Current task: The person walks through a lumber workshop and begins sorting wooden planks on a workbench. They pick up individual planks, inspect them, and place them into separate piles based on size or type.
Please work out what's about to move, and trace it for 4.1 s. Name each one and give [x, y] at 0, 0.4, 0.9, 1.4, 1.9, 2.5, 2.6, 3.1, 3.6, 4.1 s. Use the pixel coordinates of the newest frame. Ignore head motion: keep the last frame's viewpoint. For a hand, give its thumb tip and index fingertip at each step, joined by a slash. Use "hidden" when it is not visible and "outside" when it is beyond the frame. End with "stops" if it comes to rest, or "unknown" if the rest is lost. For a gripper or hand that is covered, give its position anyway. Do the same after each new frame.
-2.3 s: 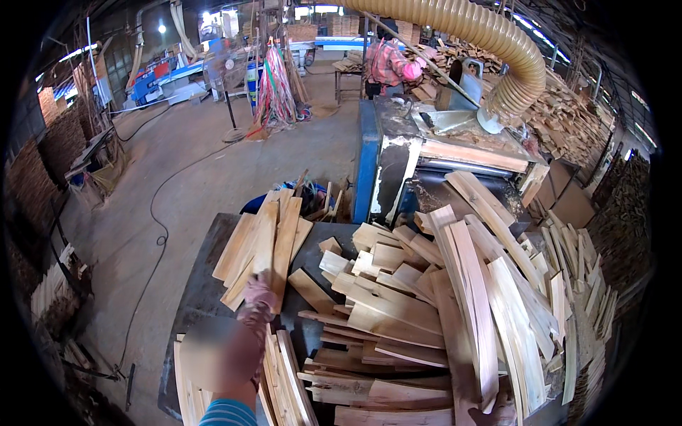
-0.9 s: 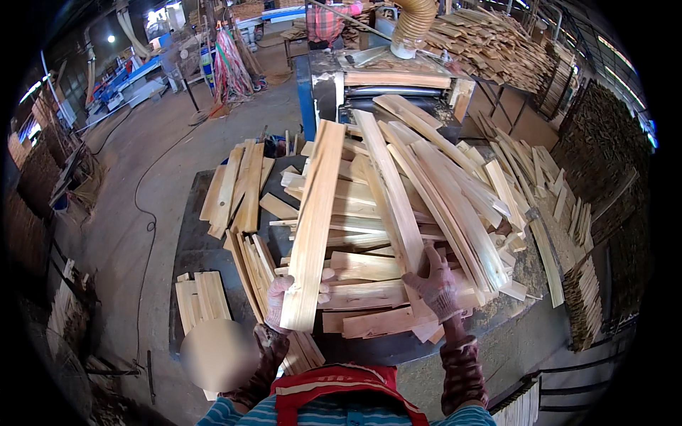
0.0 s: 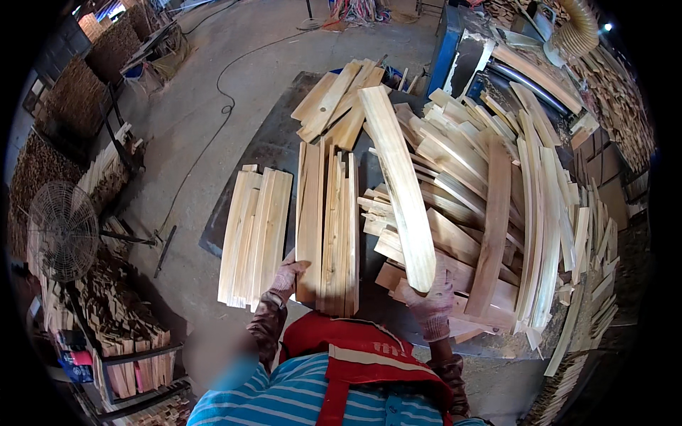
pale wooden plank: [309, 222] [324, 224] [357, 217] [357, 217] [357, 217] hidden hidden hidden hidden hidden
long cream wooden plank: [401, 186] [389, 194] [371, 186] [288, 222] [307, 214] [307, 214] hidden hidden hidden hidden
tan plank with a dark knot: [493, 229] [493, 229] [493, 229] [481, 209] [463, 234] [383, 184] [321, 190] [298, 219] stops
long knotty wooden plank: hidden hidden [527, 216] [527, 216] [527, 216] [527, 216] [527, 216] [506, 210] [504, 231] [508, 259]
short pale knotty plank: hidden hidden hidden hidden hidden hidden [525, 214] [499, 211] [497, 218] [497, 217]
left hand: [304, 263]/[306, 249] [318, 271]/[319, 258] [379, 219]/[394, 220] [291, 235]/[285, 236] [334, 222]/[322, 203] [365, 241]/[373, 233] [312, 233]/[316, 224] [298, 244]/[296, 241] [427, 250]/[432, 225] [460, 259]/[460, 228]
right hand: [405, 288]/[440, 257] [391, 290]/[418, 265] [371, 286]/[403, 255] [460, 278]/[493, 265] [472, 282]/[447, 262] [493, 290]/[519, 282] [511, 293]/[537, 283] [445, 285]/[484, 269] [482, 278]/[484, 264] [474, 315]/[481, 301]

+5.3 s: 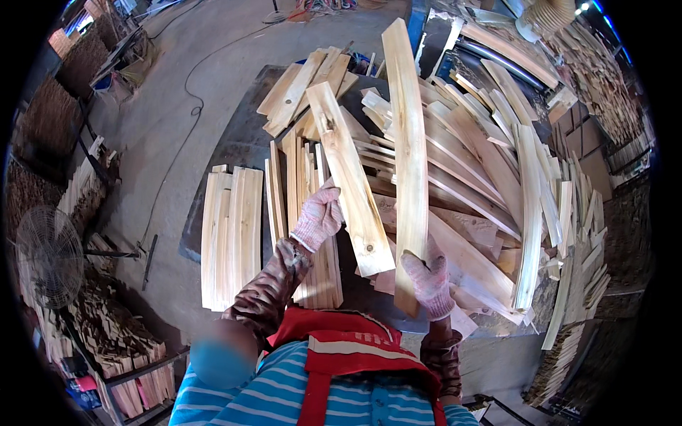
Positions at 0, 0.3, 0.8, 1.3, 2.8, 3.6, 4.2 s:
long knotty wooden plank: [409, 165] [341, 165] [265, 217] [272, 224] [276, 206] stops
short pale knotty plank: [350, 178] [340, 144] [326, 96] stops
pinkish wooden plank: [478, 237] [478, 237] [478, 237] [408, 262] [433, 203] [385, 200] [379, 200]
long whitish wooden plank: [531, 213] [531, 213] [531, 213] [531, 213] [531, 213] [495, 215] [477, 217]
left hand: [340, 190]/[349, 174] [347, 194]/[352, 188] [274, 245]/[256, 229] [252, 234]/[257, 242] [389, 261]/[389, 221] [361, 201]/[384, 216] [372, 210]/[379, 211]
right hand: [406, 257]/[414, 230] [343, 256]/[356, 220] [345, 293]/[348, 277] [379, 286]/[385, 269] [407, 238]/[404, 228] [490, 275]/[463, 264] [466, 255]/[437, 245]

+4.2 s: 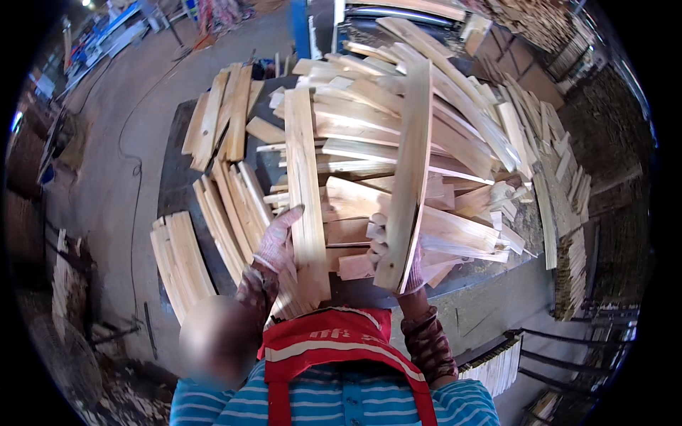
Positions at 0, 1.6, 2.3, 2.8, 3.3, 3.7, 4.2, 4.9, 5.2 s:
pinkish wooden plank: [305, 197] [227, 250] hidden hidden hidden hidden hidden hidden hidden
long whitish wooden plank: [409, 176] [209, 261] [229, 239] hidden hidden hidden hidden hidden hidden
wide plank with an orange edge: [421, 216] [421, 216] [324, 212] [266, 222] [246, 234] [233, 228] [204, 263] [215, 258] hidden
grayish plank with dark streaks: [434, 244] [434, 244] [434, 244] [431, 244] [445, 166] [426, 168] [426, 173] [391, 179] [277, 193]
left hand: [303, 208]/[313, 206] [217, 267]/[211, 256] [289, 249]/[282, 219] [226, 201]/[264, 195] [226, 219]/[233, 211] [218, 222]/[220, 210] [198, 255]/[200, 250] [228, 242]/[209, 236] [308, 230]/[316, 221]
right hand: [415, 217]/[380, 218] [383, 239]/[400, 212] [327, 247]/[350, 211] [431, 260]/[444, 234] [460, 179]/[448, 155] [402, 203]/[427, 177] [407, 222]/[439, 197] [372, 231]/[404, 201] [318, 256]/[321, 220]

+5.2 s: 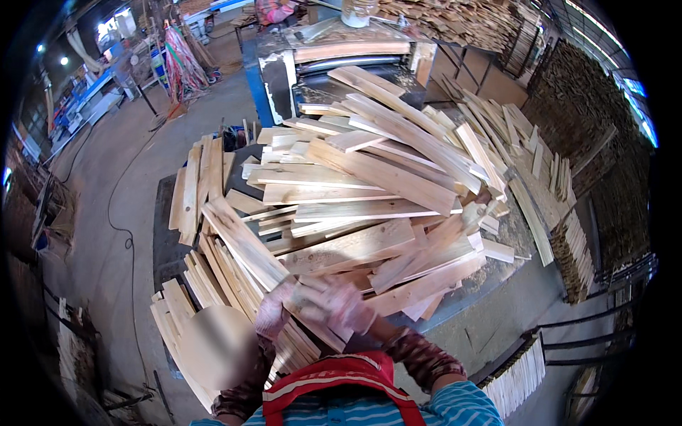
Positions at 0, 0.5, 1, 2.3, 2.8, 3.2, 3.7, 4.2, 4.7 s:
grayish plank with dark streaks: [261, 261] [204, 178] [210, 188] [210, 188] [210, 188] [210, 188] [210, 188] hidden hidden
wide light brown plank: [384, 174] [371, 181] [286, 255] [210, 321] [208, 330] [199, 330] stops
wide yellowish knotty plank: [346, 246] [346, 246] [346, 246] [346, 246] [324, 264] [294, 246] [328, 270] [330, 272] [300, 285]
short tan wooden plank: hidden hidden hidden hidden [298, 247] [296, 285] [279, 280] [211, 210] [180, 192]
left hand: [293, 292]/[300, 282] [200, 187]/[197, 179] [299, 283]/[313, 277] [219, 342]/[218, 342] [232, 340]/[231, 337] [258, 305]/[243, 294] [299, 291]/[279, 274] [226, 237]/[214, 213] [284, 268]/[285, 257]
right hand: [306, 314]/[302, 281] [402, 223]/[419, 198] [342, 284]/[341, 253] [259, 248]/[262, 232] [347, 274]/[341, 247] [312, 270]/[310, 268] [320, 248]/[314, 254] [333, 265]/[326, 267] [306, 283]/[301, 286]

